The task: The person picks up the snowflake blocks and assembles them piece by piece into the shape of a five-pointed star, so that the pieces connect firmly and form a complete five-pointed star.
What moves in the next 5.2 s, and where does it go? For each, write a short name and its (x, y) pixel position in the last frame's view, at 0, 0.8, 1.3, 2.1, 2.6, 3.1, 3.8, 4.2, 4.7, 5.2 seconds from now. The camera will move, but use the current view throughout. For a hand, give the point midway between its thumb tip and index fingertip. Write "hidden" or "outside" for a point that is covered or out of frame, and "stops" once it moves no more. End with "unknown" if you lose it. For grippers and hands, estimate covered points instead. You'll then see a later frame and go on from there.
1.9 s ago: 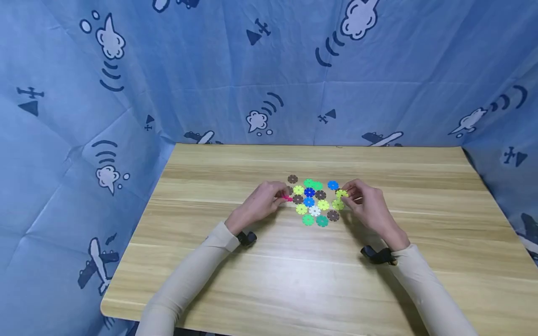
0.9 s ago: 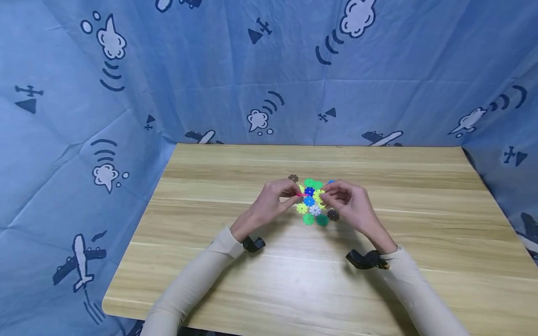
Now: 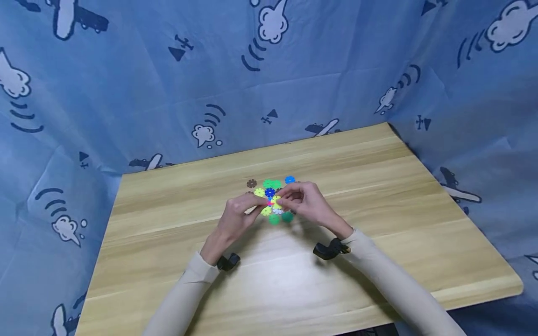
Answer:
pink snowflake block: (269, 203) (255, 193) (251, 191) (251, 194) (252, 196) (257, 198) (260, 200) stops
yellow snowflake block: (276, 201) (261, 191) (259, 191) (258, 193) (260, 194) (263, 196) (268, 200) stops
yellow snowflake block: hidden (296, 198) (298, 196) (299, 195) (294, 191) (280, 191) (270, 195) stops
left hand: (276, 205) (262, 195) (261, 191) (261, 194) (263, 196) (265, 198) (270, 200) stops
right hand: (286, 200) (297, 187) (306, 195) (309, 192) (304, 188) (291, 187) (283, 191) (282, 193) stops

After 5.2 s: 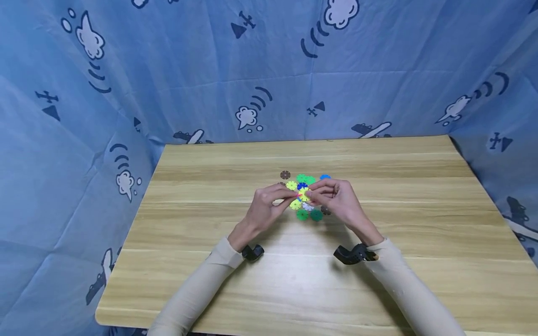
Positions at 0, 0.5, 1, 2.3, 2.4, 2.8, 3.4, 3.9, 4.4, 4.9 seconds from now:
pink snowflake block: (297, 195) (298, 195) (294, 189) (288, 194) (288, 195) (287, 195) (287, 195) (288, 195) (270, 196) (261, 200)
yellow snowflake block: (303, 197) (304, 198) (301, 193) (294, 200) (294, 200) (293, 200) (293, 201) (293, 201) (275, 205) (266, 204)
yellow snowflake block: (303, 192) (304, 192) (302, 189) (296, 194) (296, 195) (295, 196) (295, 197) (296, 195) (276, 200) (267, 196)
brown snowflake block: (326, 210) (326, 210) (326, 210) (325, 209) (324, 209) (325, 208) (324, 199) (317, 193) stops
left hand: (306, 198) (307, 198) (303, 193) (297, 194) (297, 194) (295, 193) (294, 193) (295, 193) (279, 194) (270, 192)
right hand: (316, 193) (317, 190) (315, 187) (333, 206) (333, 207) (335, 209) (334, 200) (328, 194) stops

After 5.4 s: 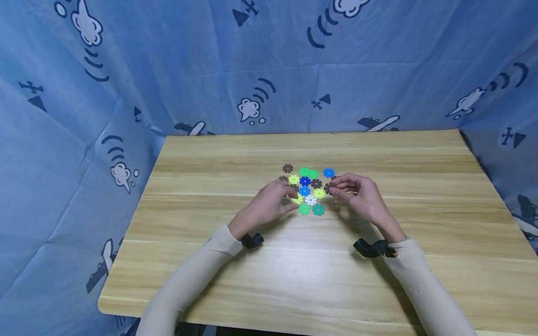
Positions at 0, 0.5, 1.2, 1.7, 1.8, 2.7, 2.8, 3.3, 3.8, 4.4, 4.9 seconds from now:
brown snowflake block: (329, 189) (330, 189) (329, 190) (329, 189) (329, 189) (325, 193) (323, 193) (318, 194) (316, 196) (315, 198) (313, 201)
light green snowflake block: (304, 210) (307, 208) (307, 210) (303, 210) (302, 210) (304, 196) (305, 195) (306, 194) (306, 196) stops
left hand: (307, 203) (314, 215) (312, 215) (316, 212) (316, 212) (314, 199) (314, 198) (314, 197) (314, 198) stops
right hand: (340, 188) (341, 188) (341, 190) (342, 190) (342, 190) (335, 190) (333, 191) (328, 192) (326, 194) (326, 196) (324, 199)

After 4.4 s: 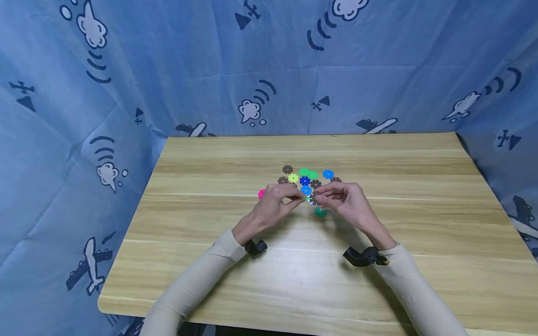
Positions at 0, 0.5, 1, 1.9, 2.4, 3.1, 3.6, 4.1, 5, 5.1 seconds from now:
brown snowflake block: (314, 199) (312, 201) (313, 199) (305, 190) (304, 188) (304, 187) (309, 192) (308, 196) (308, 202) (308, 202)
light green snowflake block: (307, 198) (307, 199) (307, 196) (295, 189) (294, 188) (295, 188) (302, 191) (303, 194) (305, 199) (305, 198)
teal green snowflake block: (320, 211) (320, 211) (320, 211) (320, 210) (321, 210) (323, 193) (316, 190) (312, 193) (311, 199) (311, 199)
left hand: (313, 200) (313, 202) (314, 198) (305, 190) (302, 190) (303, 190) (310, 194) (312, 196) (310, 200) (311, 200)
right hand: (325, 197) (323, 199) (322, 195) (329, 209) (331, 211) (333, 192) (328, 189) (323, 191) (322, 198) (322, 197)

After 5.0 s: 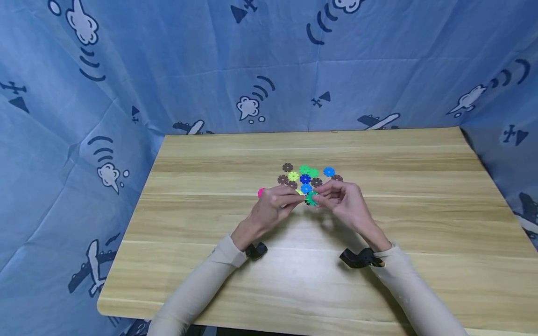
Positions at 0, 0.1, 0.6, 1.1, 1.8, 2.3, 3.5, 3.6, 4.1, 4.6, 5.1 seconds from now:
brown snowflake block: (308, 202) (309, 201) (308, 201) (309, 198) (276, 204) (271, 202) hidden hidden hidden hidden hidden
light green snowflake block: (305, 198) (305, 198) (304, 198) (301, 192) (269, 201) (263, 201) hidden hidden hidden hidden hidden
teal green snowflake block: (312, 199) (312, 199) (310, 199) (309, 191) (274, 197) (268, 196) hidden hidden hidden hidden hidden
yellow snowflake block: (298, 195) (298, 195) (298, 195) (298, 195) (298, 195) (298, 195) (297, 195) (297, 195) (296, 195) (293, 191) (289, 186)
left hand: (311, 200) (312, 199) (311, 199) (310, 193) (278, 197) (270, 197) (306, 196) (309, 196) (308, 200) (300, 191) (301, 187)
right hand: (322, 197) (322, 196) (321, 197) (328, 186) (335, 190) (333, 192) (340, 188) (341, 188) (339, 188) (339, 186) (334, 184)

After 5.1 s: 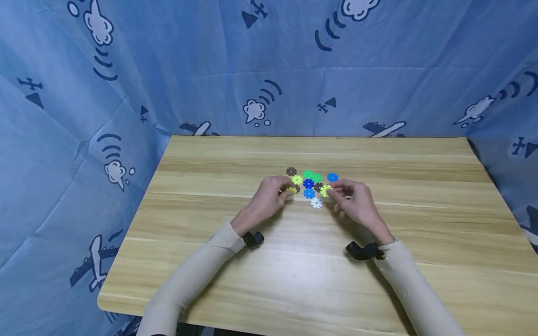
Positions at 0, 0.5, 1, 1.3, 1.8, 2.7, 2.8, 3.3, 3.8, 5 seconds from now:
yellow snowflake block: (325, 190) (319, 189) (311, 193) (310, 194) (310, 197) (302, 191) (301, 191) (300, 190) (303, 192) (304, 194)
yellow snowflake block: (292, 189) (294, 191) (300, 195) (302, 195) (302, 198) (293, 191) (292, 191) (290, 187) (294, 192) (298, 197)
light blue snowflake block: (332, 177) (332, 177) (332, 177) (332, 177) (332, 177) (332, 177) (333, 177) (333, 179) (322, 188) (312, 195)
right hand: (337, 190) (331, 189) (324, 193) (324, 194) (323, 197) (348, 176) (344, 177) (342, 180) (330, 185) (323, 193)

